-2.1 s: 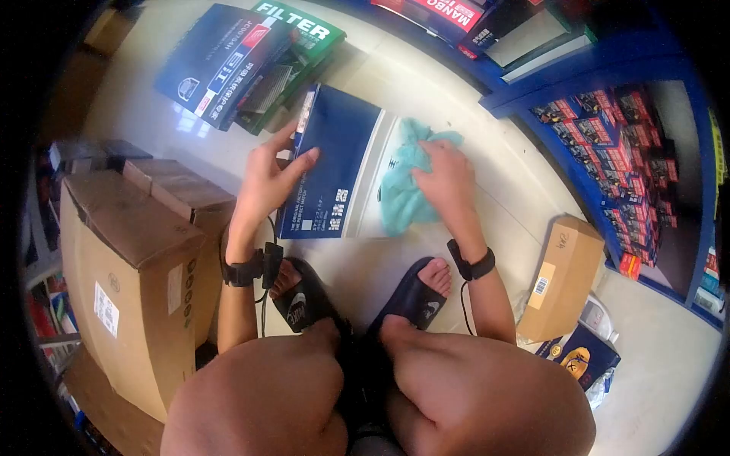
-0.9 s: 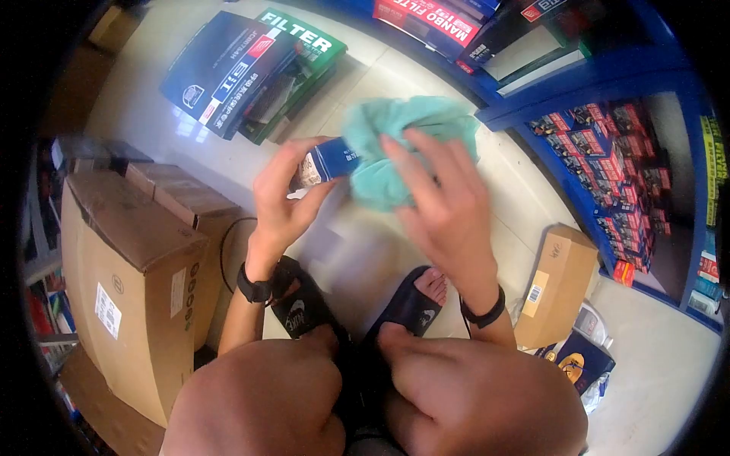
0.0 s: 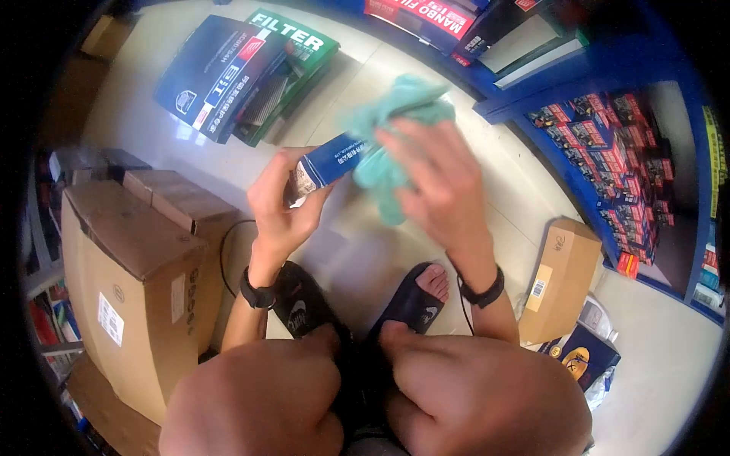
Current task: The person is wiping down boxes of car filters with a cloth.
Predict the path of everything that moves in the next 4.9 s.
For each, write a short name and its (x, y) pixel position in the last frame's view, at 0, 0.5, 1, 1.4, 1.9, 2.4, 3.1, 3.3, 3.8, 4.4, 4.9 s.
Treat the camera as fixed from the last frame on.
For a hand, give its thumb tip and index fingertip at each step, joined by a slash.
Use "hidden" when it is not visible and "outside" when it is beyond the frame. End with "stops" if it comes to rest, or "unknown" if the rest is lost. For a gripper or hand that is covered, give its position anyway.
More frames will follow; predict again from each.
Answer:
teal cleaning cloth: (390, 131) (423, 122) (386, 134) (438, 108) (442, 123) (450, 168) (414, 176) (363, 177) (340, 168) (369, 147) (364, 149)
navy and white filter box: (340, 156) (356, 143) (329, 168) (361, 144) (364, 130) (366, 156) (338, 138) (334, 132) (339, 121) (326, 140) (323, 135)
left hand: (329, 174)/(316, 150) (318, 175)/(306, 152) (333, 175)/(320, 150) (318, 177)/(306, 148) (274, 140)/(285, 138) (282, 144)/(291, 138) (313, 169)/(267, 117) (307, 168)/(278, 125) (311, 165)/(265, 118) (307, 164)/(263, 130) (307, 165)/(264, 129)
right hand: (402, 168)/(385, 134) (435, 143)/(422, 107) (394, 188)/(369, 147) (439, 143)/(435, 99) (442, 139)/(446, 99) (454, 168)/(460, 137) (428, 179)/(424, 145) (376, 183)/(365, 145) (348, 194)/(329, 168) (372, 136)/(388, 96) (373, 140)/(379, 128)

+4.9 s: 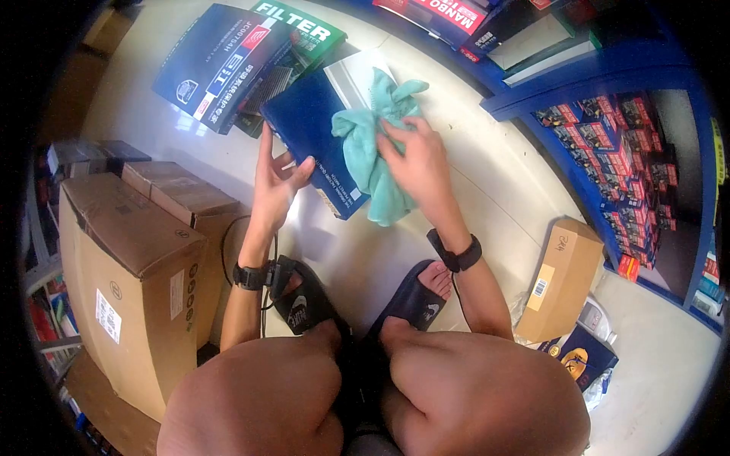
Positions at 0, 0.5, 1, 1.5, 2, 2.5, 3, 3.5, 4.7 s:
teal cleaning cloth: (371, 142) (374, 142) (346, 162) (390, 150) (352, 166) (379, 159) (337, 160) (327, 113) (385, 134)
navy and white filter box: (328, 128) (331, 127) (335, 114) (332, 135) (328, 118) (336, 133) (339, 107) (334, 185) (341, 116)
left hand: (312, 158)/(267, 120) (313, 158)/(267, 119) (311, 153)/(267, 118) (309, 151)/(271, 124) (309, 156)/(271, 124) (311, 149)/(271, 118) (305, 142)/(279, 110) (315, 149)/(298, 117) (356, 200)/(318, 115)
right hand: (380, 134)/(386, 121) (374, 150)/(385, 117) (357, 169)/(345, 142) (397, 139)/(397, 117) (362, 167)/(353, 143) (389, 159)/(383, 136) (350, 170)/(335, 143) (333, 105)/(319, 78) (400, 128)/(396, 98)

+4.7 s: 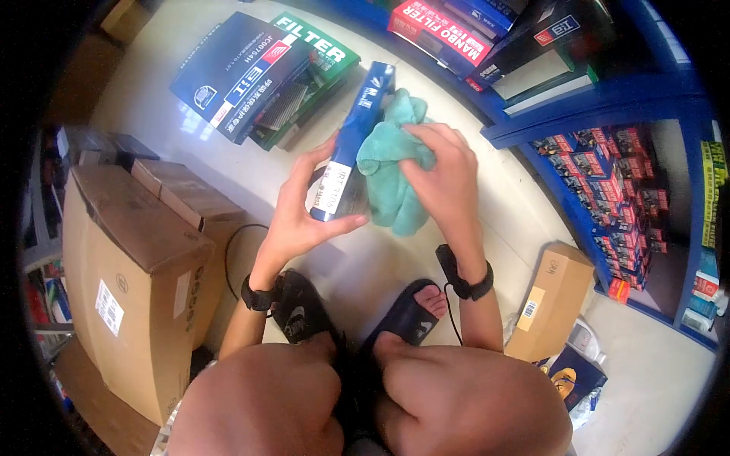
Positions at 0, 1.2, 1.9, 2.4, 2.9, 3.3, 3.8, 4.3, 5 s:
teal cleaning cloth: (394, 160) (410, 115) (429, 117) (385, 161) (427, 110) (420, 134) (354, 134) (355, 135) (361, 163)
navy and white filter box: (355, 139) (378, 174) (385, 155) (348, 197) (379, 136) (334, 113) (251, 83) (248, 81) (246, 68)
left hand: (363, 218)/(333, 136) (362, 224)/(374, 160) (357, 219)/(368, 161) (352, 216)/(362, 168) (343, 206)/(347, 146) (282, 156)/(271, 130) (222, 146)/(228, 134) (237, 138)/(223, 144) (246, 132)/(213, 146)
right hand: (407, 154)/(406, 126) (419, 117)/(421, 91) (441, 110)/(449, 81) (397, 162)/(398, 126) (454, 95)/(467, 71) (447, 113)/(455, 87) (368, 112)/(360, 79) (362, 127)/(355, 100) (349, 163)/(357, 133)

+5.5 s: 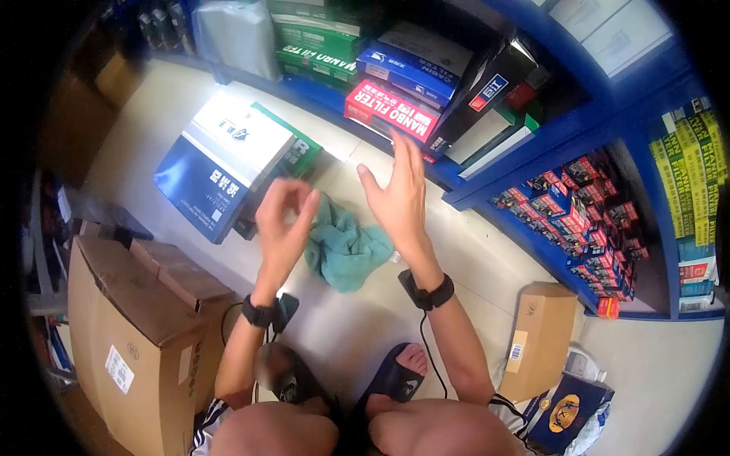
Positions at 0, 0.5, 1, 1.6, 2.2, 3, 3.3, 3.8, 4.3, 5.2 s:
teal cleaning cloth: (344, 245) (344, 245) (344, 245) (344, 245) (344, 245) (344, 245) (345, 267) (337, 277) (338, 287) (345, 243)
white and bright blue cabin filter box: (415, 63) (412, 65) (411, 73) (391, 88) (387, 106) (361, 168) (370, 177) (378, 184) (358, 176) (358, 214)
left hand: (314, 190)/(306, 191) (367, 90)/(360, 69) (394, 78)/(391, 61) (373, 100)/(361, 90) (359, 140)/(323, 123) (317, 221)/(320, 201) (320, 225)/(325, 205) (326, 235)/(332, 215) (323, 238)/(318, 214) (319, 286)/(316, 240)
right hand: (363, 168)/(397, 126) (383, 102)/(436, 89) (391, 98)/(433, 82) (374, 131)/(418, 110) (421, 151)/(428, 143) (413, 235)/(413, 215) (363, 256)/(361, 232) (341, 250)/(335, 225) (362, 299)/(343, 270) (339, 284)/(326, 239)

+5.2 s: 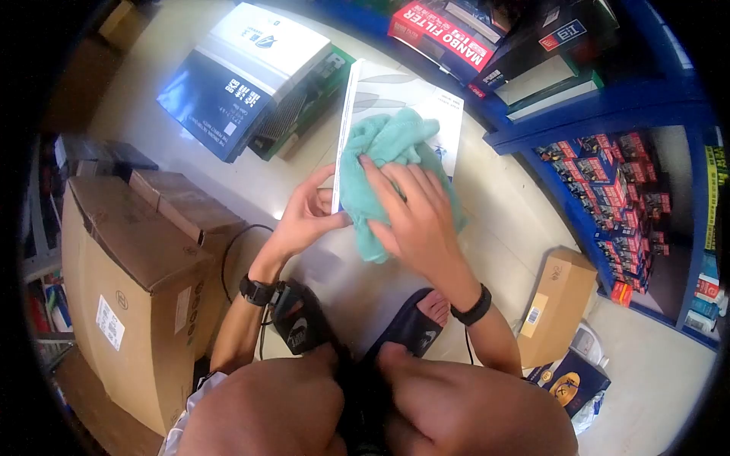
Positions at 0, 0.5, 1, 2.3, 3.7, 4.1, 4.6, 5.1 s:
teal cleaning cloth: (386, 165) (369, 179) (402, 144) (387, 184) (424, 190) (403, 192) (375, 191) (387, 195)
white and bright blue cabin filter box: (399, 137) (395, 168) (390, 187) (371, 161) (383, 167) (369, 167) (366, 142) (375, 137)
left hand: (348, 214)/(348, 161) (347, 232)/(351, 183) (344, 239)/(350, 184) (331, 220)/(330, 170) (327, 225)/(325, 172) (324, 228)/(322, 174) (334, 211)/(320, 156) (352, 202)/(336, 155)
right hand: (376, 213)/(369, 155) (372, 201)/(371, 157) (408, 149)/(413, 111) (394, 191)/(404, 152) (431, 187)/(436, 152) (407, 195)/(415, 158) (386, 220)/(389, 180) (388, 215)/(399, 179)

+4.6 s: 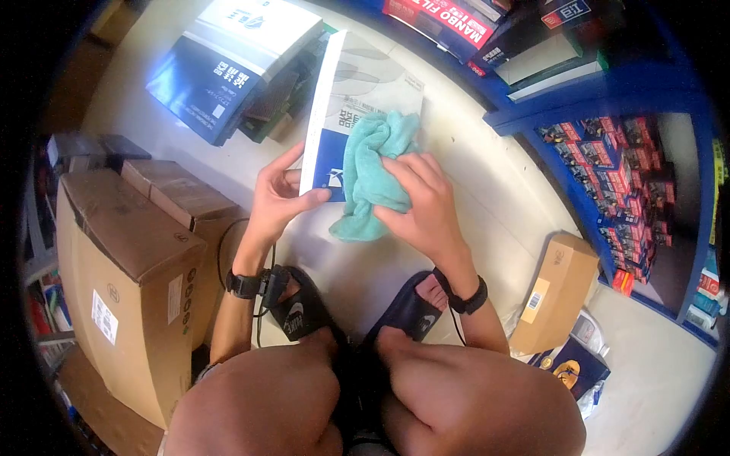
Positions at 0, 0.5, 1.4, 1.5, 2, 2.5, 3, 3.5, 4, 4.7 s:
teal cleaning cloth: (371, 171) (382, 175) (374, 112) (411, 83) (371, 132) (448, 85) (423, 98) (402, 123) (473, 80) (462, 112)
white and bright blue cabin filter box: (359, 120) (369, 114) (357, 165) (378, 142) (411, 80) (391, 136) (376, 153) (362, 180) (396, 143) (379, 152)
left hand: (326, 191)/(313, 135) (346, 182)/(328, 133) (348, 188)/(337, 165) (354, 192)/(347, 163) (347, 190)/(342, 159) (363, 200)/(362, 163) (348, 196)/(348, 162) (352, 199)/(354, 163) (338, 207)/(345, 169) (311, 171)/(329, 177)
right hand: (382, 201)/(384, 158) (384, 195)/(395, 157) (385, 165)/(364, 147) (420, 129)/(398, 107) (381, 191)/(360, 173) (439, 134)/(422, 101) (425, 148)/(407, 117) (404, 180)/(383, 155) (473, 113)/(458, 78) (466, 145)/(445, 109)

